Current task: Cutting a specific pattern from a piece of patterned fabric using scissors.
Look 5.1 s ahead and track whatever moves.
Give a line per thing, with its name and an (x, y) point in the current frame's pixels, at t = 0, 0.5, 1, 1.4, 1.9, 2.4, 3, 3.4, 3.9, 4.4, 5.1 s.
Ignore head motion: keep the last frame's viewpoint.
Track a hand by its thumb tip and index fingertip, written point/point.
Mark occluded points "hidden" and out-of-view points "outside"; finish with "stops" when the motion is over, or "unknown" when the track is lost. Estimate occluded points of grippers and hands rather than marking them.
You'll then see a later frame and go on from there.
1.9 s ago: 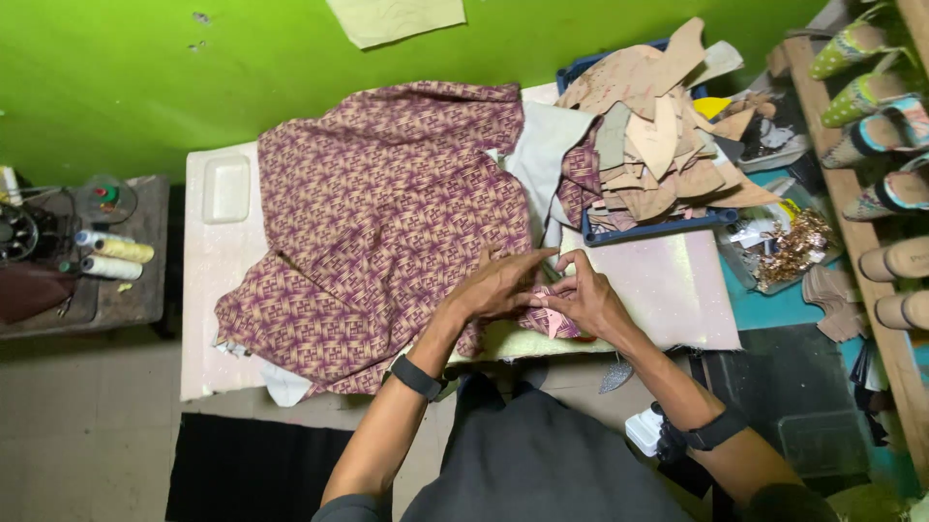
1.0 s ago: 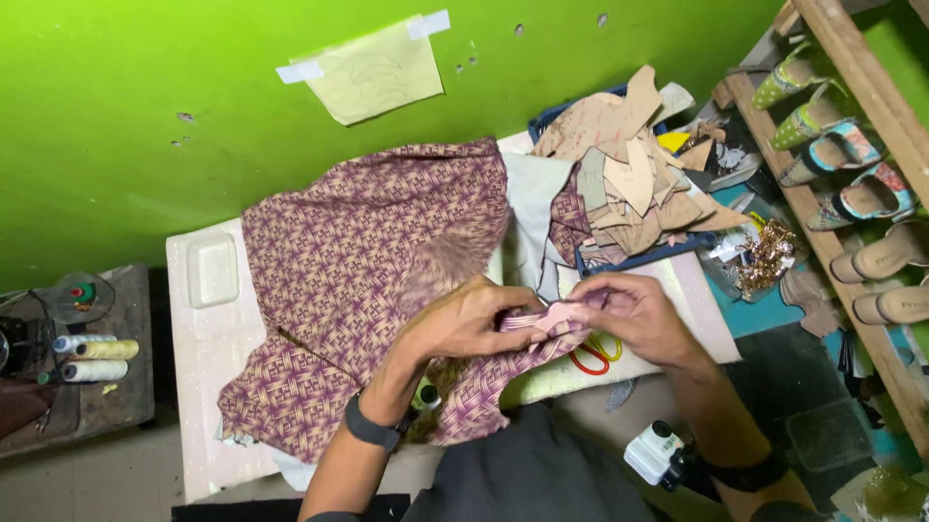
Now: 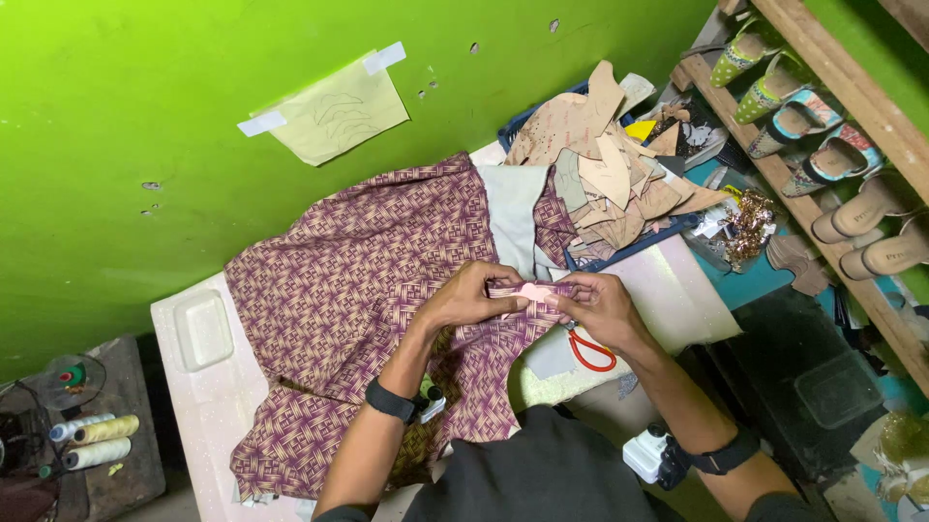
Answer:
small pink pattern template: (534, 293) (531, 288) (520, 282) (523, 285) (526, 288) (527, 290) (527, 295) (525, 293) (525, 295) (523, 321) (532, 307)
left hand: (525, 305)/(527, 287) (515, 302)/(516, 282) (502, 297)/(504, 276) (523, 287)/(521, 279) (524, 290)/(521, 280) (523, 291)/(522, 280) (511, 295)/(521, 287) (527, 293)/(526, 295) (531, 293)/(525, 295) (524, 289)/(523, 287) (509, 291)/(509, 290)
right hand: (551, 299)/(548, 289) (553, 290)/(554, 289) (547, 290)/(549, 288) (546, 291)/(550, 288) (548, 293)/(549, 290) (551, 287)/(548, 284) (545, 301)/(546, 281) (541, 305)/(539, 292) (542, 311)/(533, 299) (538, 317)/(539, 312) (548, 303)/(548, 300)

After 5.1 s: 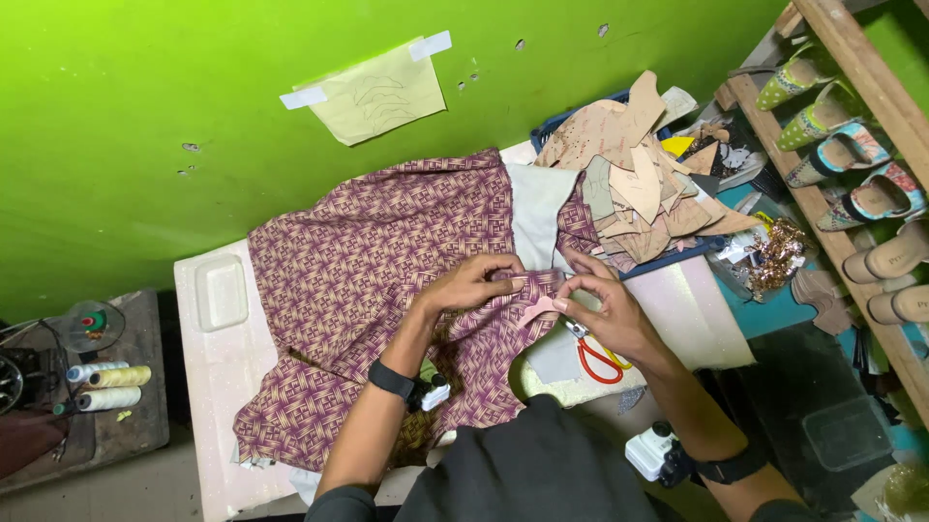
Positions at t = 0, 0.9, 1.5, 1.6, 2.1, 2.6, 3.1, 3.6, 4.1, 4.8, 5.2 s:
small pink pattern template: (541, 306) (535, 295) (533, 297) (533, 295) (536, 296) (538, 295) (540, 292) (541, 291) (541, 288) (540, 285) (539, 293)
left hand: (520, 288)/(521, 286) (523, 288)/(525, 287) (521, 288)/(524, 287) (522, 289)/(524, 286) (523, 304)/(525, 285) (522, 301)/(526, 283) (525, 300)/(525, 282) (518, 302)/(521, 283) (520, 306)/(524, 277) (517, 304)/(521, 277) (530, 292)/(531, 283)

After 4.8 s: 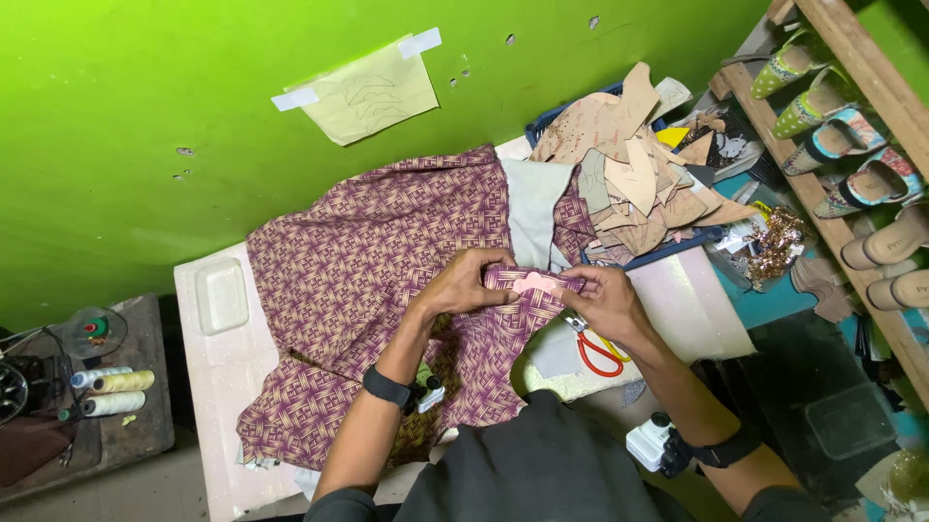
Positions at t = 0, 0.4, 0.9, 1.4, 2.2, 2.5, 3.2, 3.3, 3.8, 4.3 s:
small pink pattern template: (536, 283) (535, 291) (540, 289) (529, 288) (520, 283) (518, 283) (523, 288) (524, 287) (519, 294) (508, 281)
scissors with orange and yellow handles: (588, 338) (588, 338) (588, 338) (588, 338) (579, 332) (586, 328) (570, 270) (565, 272) (562, 278) (583, 321)
right hand: (555, 295)/(556, 281) (549, 296)/(551, 284) (553, 294)/(552, 283) (564, 288)/(561, 274) (593, 345)/(600, 332) (596, 349)/(607, 334) (546, 296)/(571, 272) (542, 297)/(567, 272) (547, 303)/(567, 283) (584, 337)/(588, 332)

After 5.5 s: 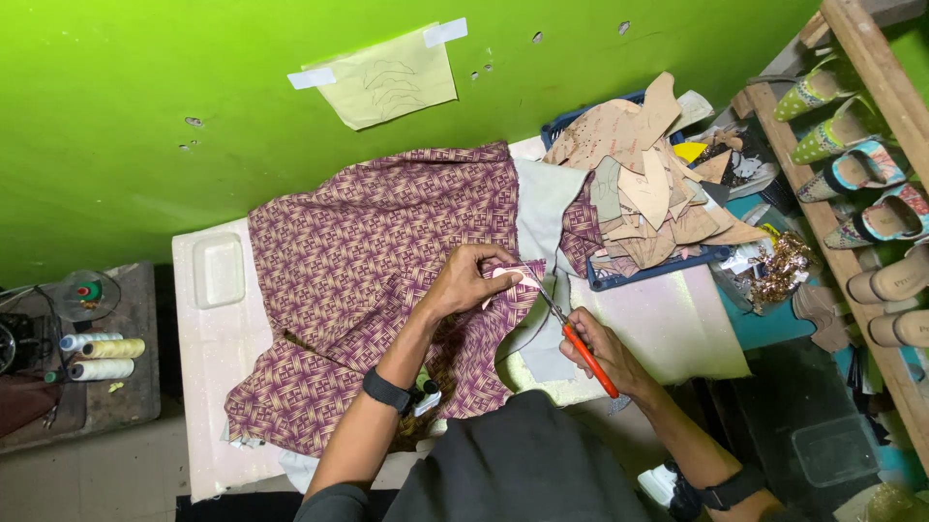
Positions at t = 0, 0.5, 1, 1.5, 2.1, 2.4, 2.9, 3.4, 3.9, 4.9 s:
left hand: (520, 280)/(515, 267) (517, 278)/(513, 267) (517, 279)/(513, 267) (518, 279)/(514, 268) (518, 281)/(499, 248) (518, 283)/(495, 244) (518, 290)/(496, 245) (516, 292)/(497, 241) (519, 296)/(501, 244) (515, 301)/(503, 245)

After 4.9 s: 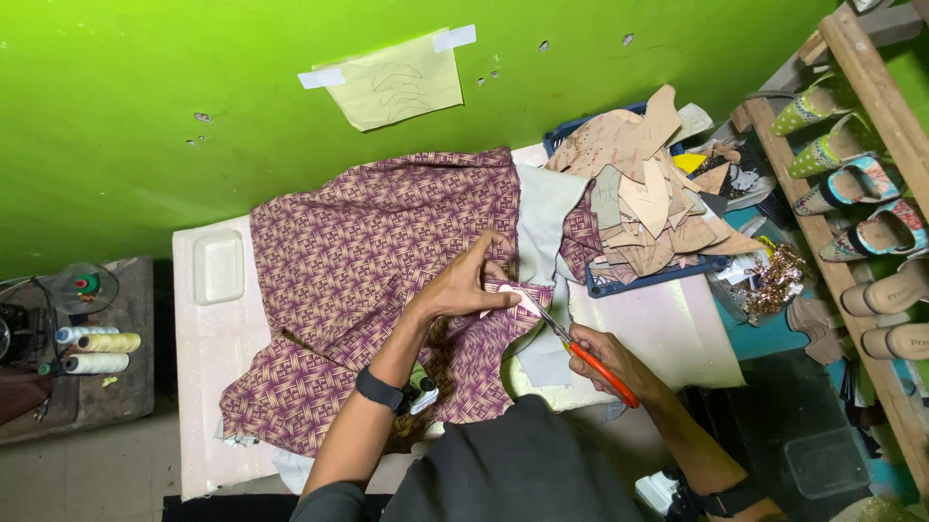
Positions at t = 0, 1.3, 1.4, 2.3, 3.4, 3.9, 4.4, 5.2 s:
right hand: (563, 357)/(579, 359) (567, 364)/(564, 353) (569, 366)/(565, 353) (566, 360)/(567, 352) stops

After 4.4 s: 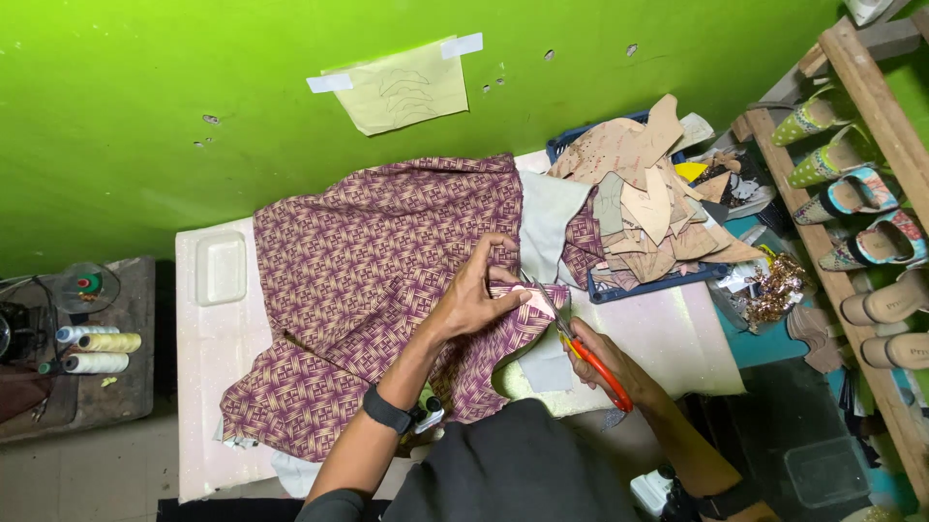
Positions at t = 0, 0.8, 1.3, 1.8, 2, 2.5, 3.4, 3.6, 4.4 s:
small pink pattern template: (534, 299) (534, 299) (534, 299) (530, 305) (530, 305) (527, 309) (521, 313) (519, 309) (538, 331)
scissors with orange and yellow handles: (572, 339) (571, 338) (570, 338) (569, 340) (569, 340) (573, 343) (576, 349) (589, 343) (563, 314)
left hand: (526, 297)/(513, 248) (528, 297)/(512, 246) (528, 296)/(512, 247) (525, 303)/(511, 244) (525, 304)/(508, 247) (525, 308)/(508, 245) (522, 321)/(517, 230) (516, 315)/(504, 222) (535, 338)/(540, 254)
right hand: (571, 358)/(566, 352) (574, 358)/(564, 350) (571, 359)/(568, 349) (565, 360)/(575, 359) (567, 361)/(578, 360) (573, 368)/(588, 360) (577, 377)/(597, 364) (589, 380)/(599, 357) (547, 333)/(565, 312)

